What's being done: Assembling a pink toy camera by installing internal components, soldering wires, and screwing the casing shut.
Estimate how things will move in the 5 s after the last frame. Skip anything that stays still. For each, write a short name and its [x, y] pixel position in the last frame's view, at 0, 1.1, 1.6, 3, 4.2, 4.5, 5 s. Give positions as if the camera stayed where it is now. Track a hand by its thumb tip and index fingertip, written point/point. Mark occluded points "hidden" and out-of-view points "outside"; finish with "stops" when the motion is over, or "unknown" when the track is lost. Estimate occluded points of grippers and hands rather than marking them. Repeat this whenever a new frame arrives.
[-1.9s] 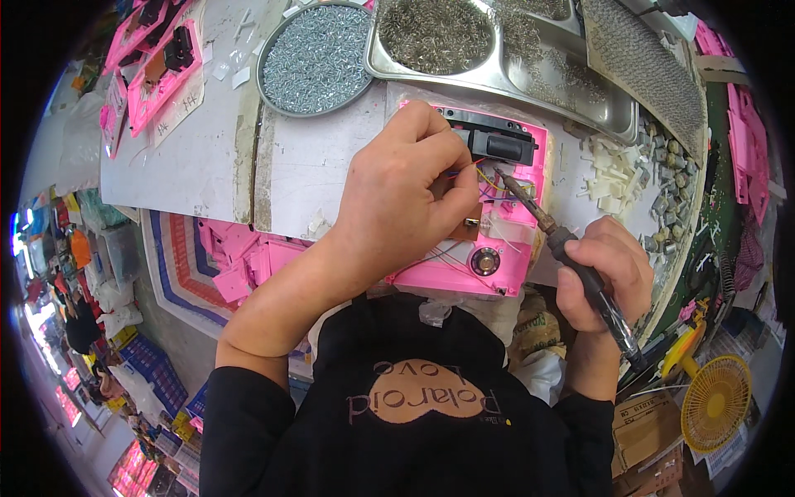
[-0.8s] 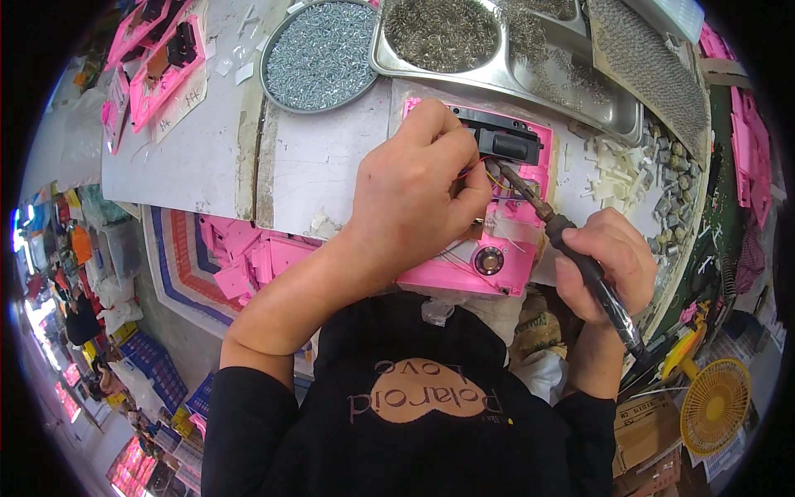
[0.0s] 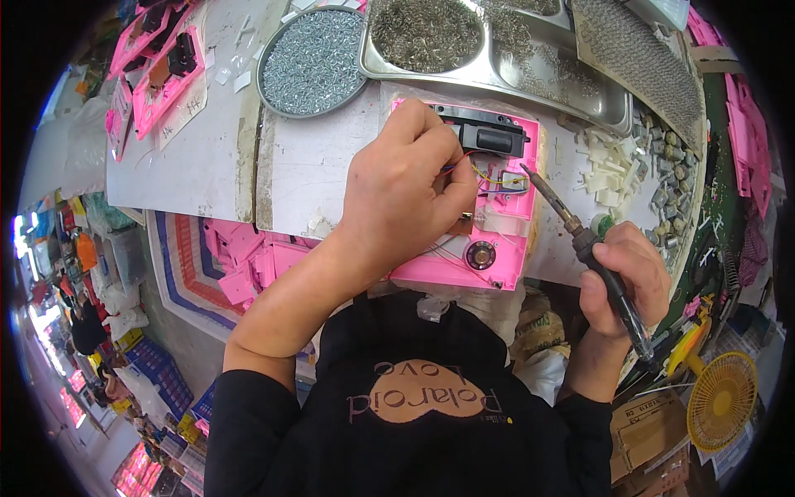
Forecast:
soldering iron: [594, 258] [640, 267] [619, 298] [602, 293] [590, 292] [609, 314] [734, 360]
left hand: [460, 161]/[452, 160] [499, 200]/[506, 192] [468, 238]/[480, 228] [469, 241]/[475, 233] [470, 245]/[482, 239] [466, 244]/[473, 238] [452, 246]/[464, 235]
right hand: [581, 268]/[602, 246] [612, 277]/[637, 252] [599, 312]/[611, 283] [582, 309]/[589, 281] [560, 302]/[569, 276] [590, 330]/[603, 298] [733, 361]/[733, 360]

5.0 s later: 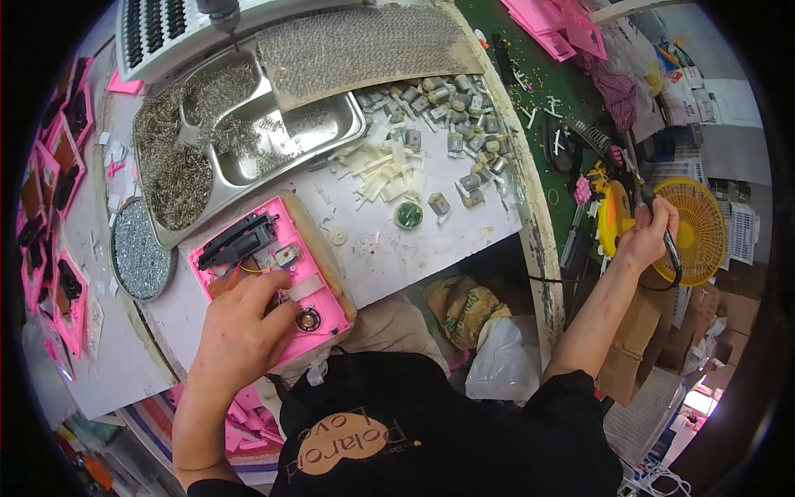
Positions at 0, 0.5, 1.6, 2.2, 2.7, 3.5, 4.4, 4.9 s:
soldering iron: [647, 199] [599, 161] stops
pink camera back cover: [544, 22] [544, 22] [544, 22] [544, 22] [537, 7] [568, 47] [348, 134] [419, 136]
left hand: [292, 322]/[291, 310] [279, 326]/[280, 307] [301, 294]/[290, 266] [274, 290]/[278, 266] [287, 274]/[281, 260] [291, 227]/[292, 198] [276, 311]/[257, 263] [336, 293]/[302, 245]
right hand: [653, 197]/[652, 197] [590, 174]/[576, 160] [319, 252]/[320, 242] [407, 74]/[415, 81] [551, 42]/[556, 34] [629, 70]/[626, 46] [412, 189]/[400, 167] [479, 187]/[465, 162]

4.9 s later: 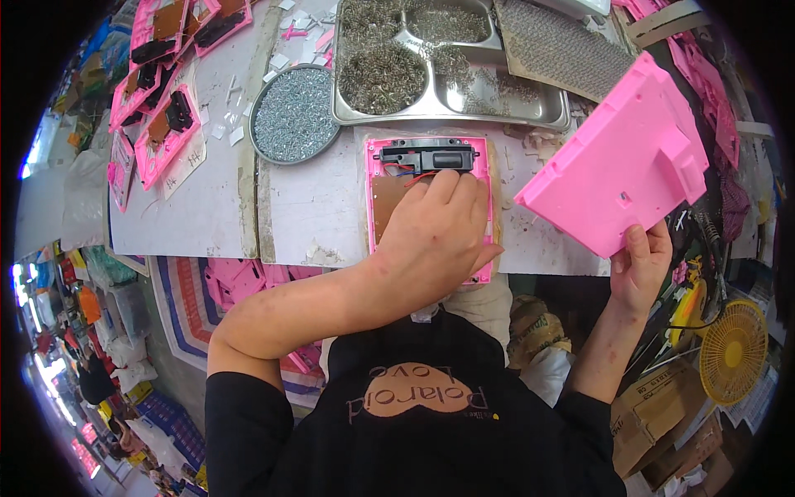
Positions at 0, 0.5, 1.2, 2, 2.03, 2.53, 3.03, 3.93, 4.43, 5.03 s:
pink camera back cover: [619, 159] [455, 183] [627, 190] [604, 198] [603, 198] [591, 198] [589, 199] [590, 200] [589, 197] [591, 193]
left hand: [488, 249]/[485, 190] [432, 194]/[392, 102] [451, 267]/[464, 258] [433, 253]/[448, 240] [431, 252]/[450, 239] [426, 251]/[439, 239] [424, 257]/[438, 240] [421, 257]/[445, 239] [416, 264]/[430, 247] [441, 274]/[458, 258]
right hand: [641, 224]/[636, 198] [523, 224]/[530, 178] [641, 248]/[614, 208] [630, 250]/[608, 210] [630, 250]/[608, 210] [622, 245]/[602, 203] stops

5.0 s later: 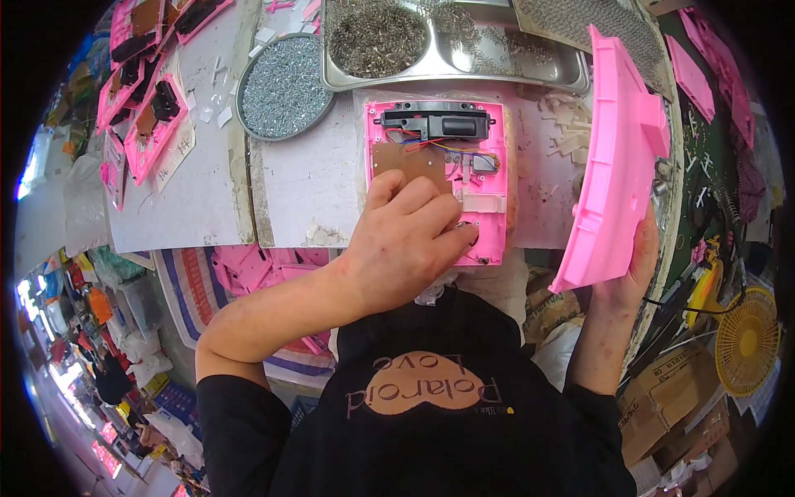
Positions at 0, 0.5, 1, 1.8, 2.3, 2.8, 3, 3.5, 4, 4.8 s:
pink camera back cover: [615, 162] [467, 96] [448, 177] [443, 180] [441, 159] [397, 121] [403, 126] [445, 171] [453, 179] [327, 138]
left hand: [452, 251]/[470, 234] [431, 114]/[365, 10] [412, 199]/[379, 121] [395, 210]/[369, 148] [385, 182]/[364, 116] [329, 155]/[326, 115] [337, 157]/[325, 119] [392, 202]/[345, 133] [409, 220]/[375, 147] [249, 181]/[252, 132]
right hand: [651, 217]/[625, 170] [548, 154]/[580, 84] [495, 210]/[519, 147] [493, 210]/[511, 163] [524, 213]/[541, 158] [498, 216]/[504, 194] [497, 216]/[502, 194] [512, 229]/[545, 152] [506, 213]/[521, 158] [488, 159]/[496, 146]

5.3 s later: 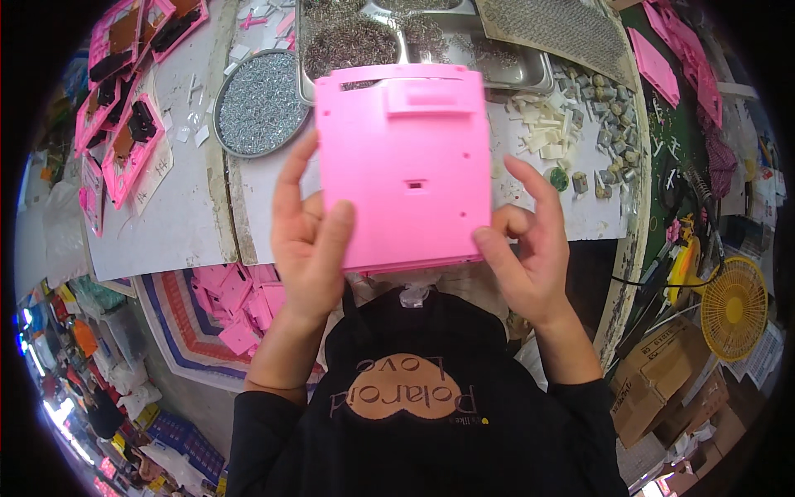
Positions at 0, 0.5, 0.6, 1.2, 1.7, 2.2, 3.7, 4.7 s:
pink camera back cover: [404, 168] [416, 185] stops
left hand: [346, 202]/[313, 137] [385, 224]/[352, 159] [381, 228]/[348, 167] [376, 247]/[351, 177] [264, 126]/[254, 121] [298, 111]/[293, 118] [369, 151]/[344, 161] [260, 118]/[251, 131]
right hand: [481, 231]/[503, 165] [471, 224]/[476, 186] [470, 222]/[469, 181] [469, 228]/[459, 175] [293, 98]/[295, 94] [301, 54]/[308, 47] [269, 81]/[268, 69] [473, 190]/[470, 178]

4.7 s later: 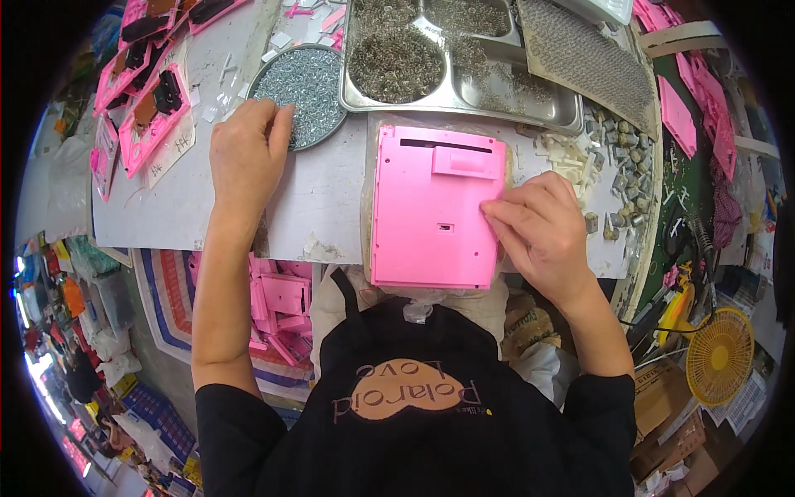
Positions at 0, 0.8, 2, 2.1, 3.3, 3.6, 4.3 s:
grey electric screwdriver: hidden hidden hidden outside [648, 313] [633, 362] [607, 358]
left hand: [293, 113]/[281, 124] [472, 313]/[463, 326] [422, 245]/[421, 233] [437, 255]/[440, 245] [294, 87]/[283, 92] [288, 90]/[274, 102] [440, 260]/[432, 247]
right hand: [493, 219]/[493, 208] [475, 317]/[486, 299] unknown

